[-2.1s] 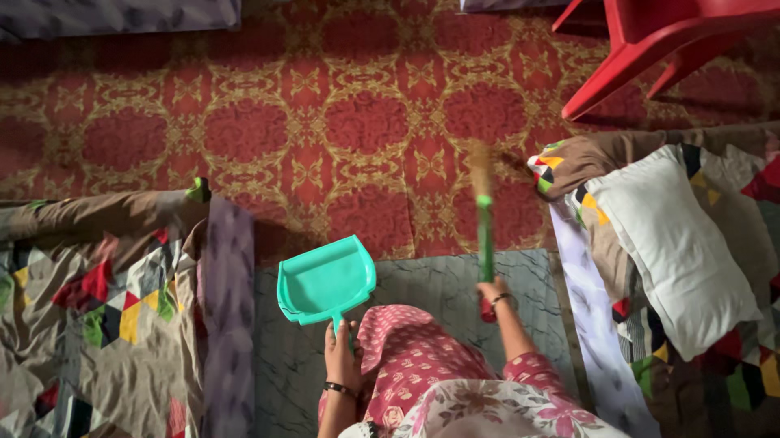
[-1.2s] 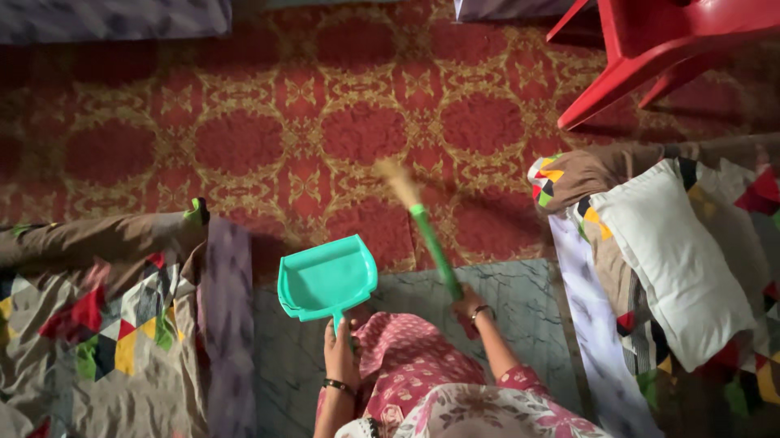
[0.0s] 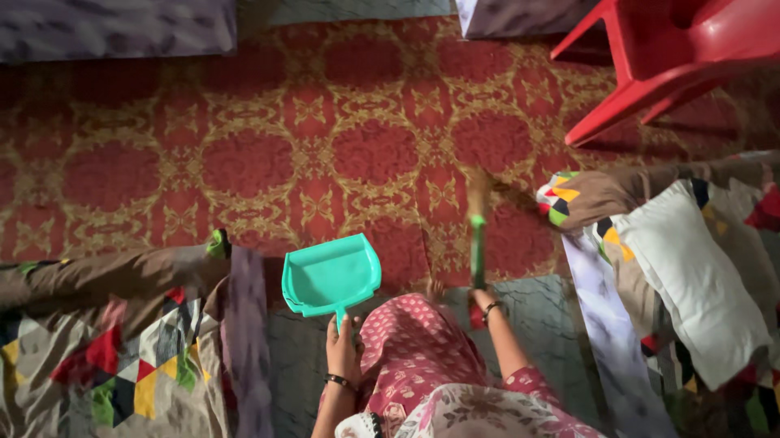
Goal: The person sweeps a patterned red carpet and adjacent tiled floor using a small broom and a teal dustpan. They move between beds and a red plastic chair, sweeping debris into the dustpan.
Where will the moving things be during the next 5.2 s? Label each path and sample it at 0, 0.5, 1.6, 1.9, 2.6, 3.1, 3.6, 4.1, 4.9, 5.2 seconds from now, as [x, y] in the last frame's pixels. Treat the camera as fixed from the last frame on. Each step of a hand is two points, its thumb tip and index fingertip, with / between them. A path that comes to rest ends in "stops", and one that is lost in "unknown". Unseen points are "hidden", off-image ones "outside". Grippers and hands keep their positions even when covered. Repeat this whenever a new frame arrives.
teal plastic dustpan: [331, 276] [317, 257] [324, 210] [336, 192] [344, 176] [358, 134] [337, 97] [327, 80] [314, 68] [327, 54]
small broom with green handle: [478, 241] [391, 234] [399, 184] [409, 144] [416, 152] [456, 103] [418, 104] [404, 57] [363, 70] [418, 17]
left hand: [345, 317]/[345, 310] [335, 297]/[334, 292] [350, 240]/[349, 238] [361, 220]/[361, 219] [371, 204]/[370, 204] [377, 158]/[379, 158] [355, 120]/[358, 122] [342, 105]/[344, 106] [329, 95]/[331, 96] [342, 80]/[343, 83]
right hand: [462, 286]/[465, 281] [419, 289]/[423, 283] [423, 209]/[419, 204] [442, 193]/[441, 182] [433, 183]/[434, 185] [461, 136]/[463, 139] [433, 140]/[438, 139] [414, 96]/[415, 103] [377, 87]/[381, 95] [419, 46]/[423, 54]

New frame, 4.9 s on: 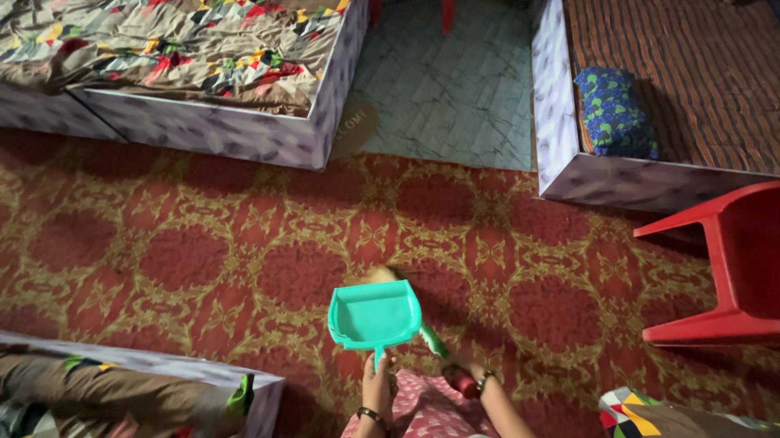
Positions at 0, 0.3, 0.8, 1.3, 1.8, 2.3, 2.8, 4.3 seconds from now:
teal plastic dustpan: [374, 316] [392, 302] [399, 274] [411, 258] [391, 268] [402, 258] [400, 265] [394, 216]
small broom with green handle: [427, 332] [501, 287] [509, 284] [493, 246] [521, 246] [473, 234] [533, 233] [443, 242]
left hand: [382, 356]/[385, 352] [400, 341]/[402, 337] [414, 306]/[415, 305] [426, 291]/[429, 290] [408, 299]/[409, 298] [419, 288]/[419, 287] [420, 293]/[421, 293] [409, 240]/[411, 241]
right hand: [437, 360]/[440, 370] [496, 322]/[498, 332] [499, 299]/[500, 305] [512, 284]/[510, 291] [506, 275]/[508, 279] [494, 273]/[493, 270] [517, 262]/[519, 266] [467, 266]/[466, 262]

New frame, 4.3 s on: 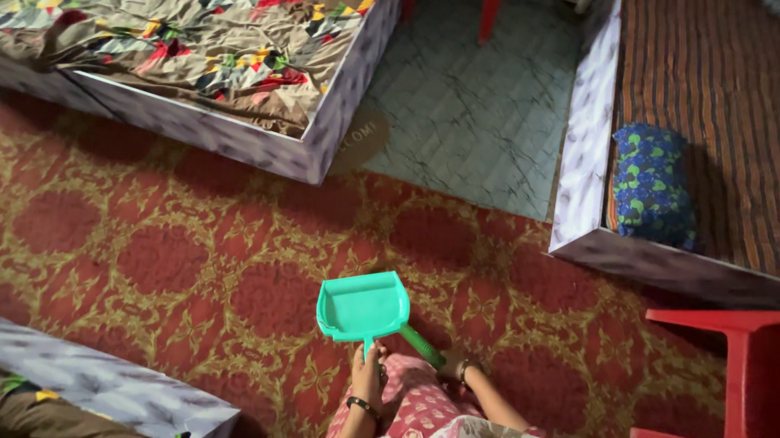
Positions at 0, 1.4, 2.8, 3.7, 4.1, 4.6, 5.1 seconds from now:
teal plastic dustpan: [362, 308] [367, 271] [407, 231] [401, 230] [392, 242] [400, 229] [414, 203]
small broom with green handle: [416, 341] [423, 286] [554, 216] [464, 213] [556, 202] [454, 233] [556, 185]
left hand: [373, 342]/[377, 339] [372, 309]/[374, 304] [419, 263]/[419, 262] [416, 261]/[416, 260] [412, 271]/[410, 271] [416, 259]/[416, 260] [428, 232]/[427, 232]
right hand: [435, 378]/[437, 369] [438, 328]/[439, 319] [544, 261]/[551, 258] [520, 265]/[510, 236] [548, 243]/[550, 239] [504, 271]/[492, 248] [551, 231]/[558, 225]

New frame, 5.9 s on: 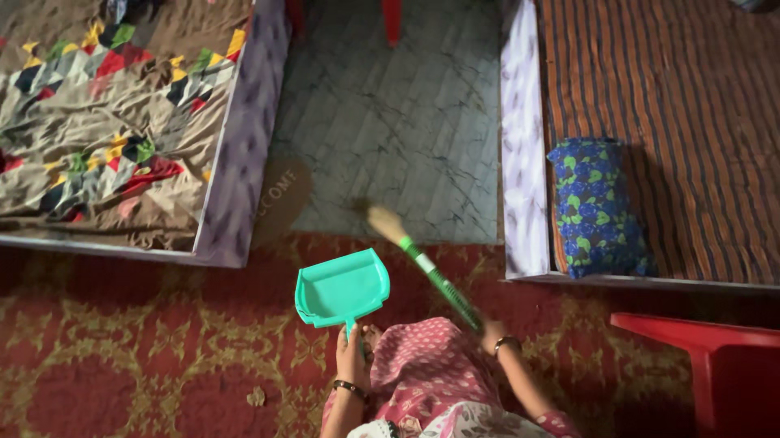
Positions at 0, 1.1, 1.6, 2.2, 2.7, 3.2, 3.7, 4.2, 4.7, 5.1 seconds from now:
teal plastic dustpan: [341, 290] [378, 236] [362, 283] [371, 310] [378, 419] outside outside outside outside outside
small broom with green handle: [427, 265] [453, 195] [509, 190] [417, 230] [420, 266] [342, 345] [369, 394] outside outside outside
left hand: [354, 325]/[357, 321] [400, 267]/[398, 263] [391, 304]/[389, 301] [407, 327]/[406, 323] [418, 414]/[415, 408] outside outside outside outside outside
right hand: [468, 331]/[469, 301] [518, 242]/[506, 214] [516, 230]/[521, 228] [488, 259]/[467, 230] [444, 299]/[446, 295] [412, 346]/[394, 332] [383, 417]/[387, 414] outside outside outside

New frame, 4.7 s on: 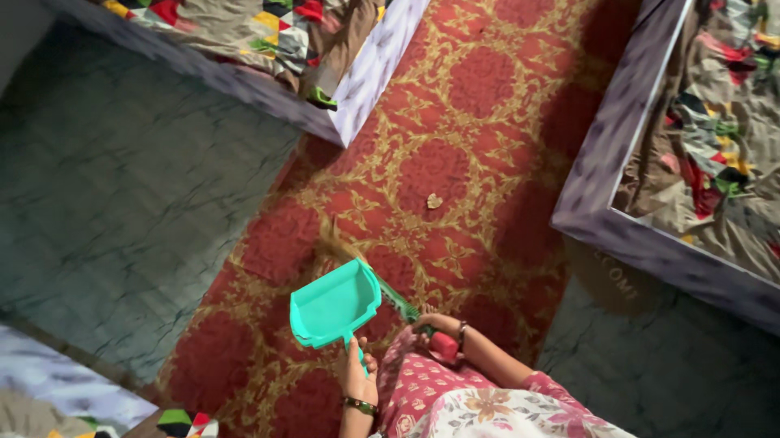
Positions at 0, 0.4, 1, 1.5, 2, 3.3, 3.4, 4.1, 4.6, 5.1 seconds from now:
teal plastic dustpan: [335, 304] [316, 325] [320, 319] [322, 343] [337, 316] [285, 268] [285, 267] [305, 230] [312, 226] [336, 191]
small broom with green handle: [390, 293] [486, 240] [385, 276] [470, 237] [395, 268] [364, 242] [396, 221] [358, 241] [460, 173] [412, 198]
left hand: [351, 340]/[354, 338] [337, 358]/[331, 351] [340, 354]/[340, 348] [347, 373]/[340, 363] [360, 353]/[356, 347] [305, 300]/[307, 295] [303, 298]/[306, 293] [320, 263]/[323, 259] [328, 257]/[329, 255] [347, 225]/[351, 226]
right hand: [410, 324]/[411, 329] [466, 265]/[468, 270] [405, 318]/[408, 321] [456, 264]/[459, 267] [419, 311]/[419, 312] [371, 271]/[372, 270] [393, 248]/[394, 250] [360, 264]/[366, 270] [441, 193]/[442, 198] [424, 226]/[427, 231]

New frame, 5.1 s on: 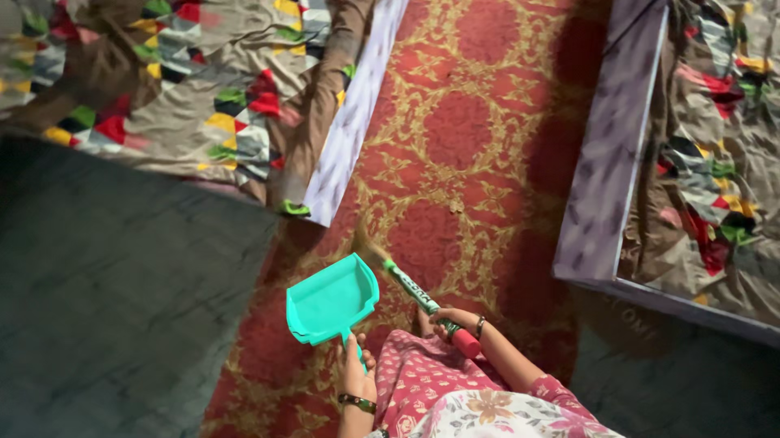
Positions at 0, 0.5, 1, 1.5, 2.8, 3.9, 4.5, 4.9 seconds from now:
teal plastic dustpan: [331, 301] [344, 260] [343, 230] [328, 221] [344, 214] [345, 205] [345, 203] [352, 203]
small broom with green handle: [409, 286] [486, 230] [467, 279] [436, 216] [478, 270] [493, 239] [463, 171] [508, 237]
left hand: [349, 337]/[353, 334] [356, 297]/[359, 295] [343, 270]/[346, 268] [322, 258]/[327, 256] [337, 250]/[342, 251] [352, 240]/[355, 243] [353, 239]/[357, 241] [359, 238]/[365, 240]
right hand: [428, 316]/[432, 319] [478, 269]/[477, 273] [439, 273]/[440, 277] [409, 276]/[430, 263] [441, 274]/[439, 277] [460, 233]/[460, 236] [451, 238]/[469, 222] [473, 236]/[471, 242]

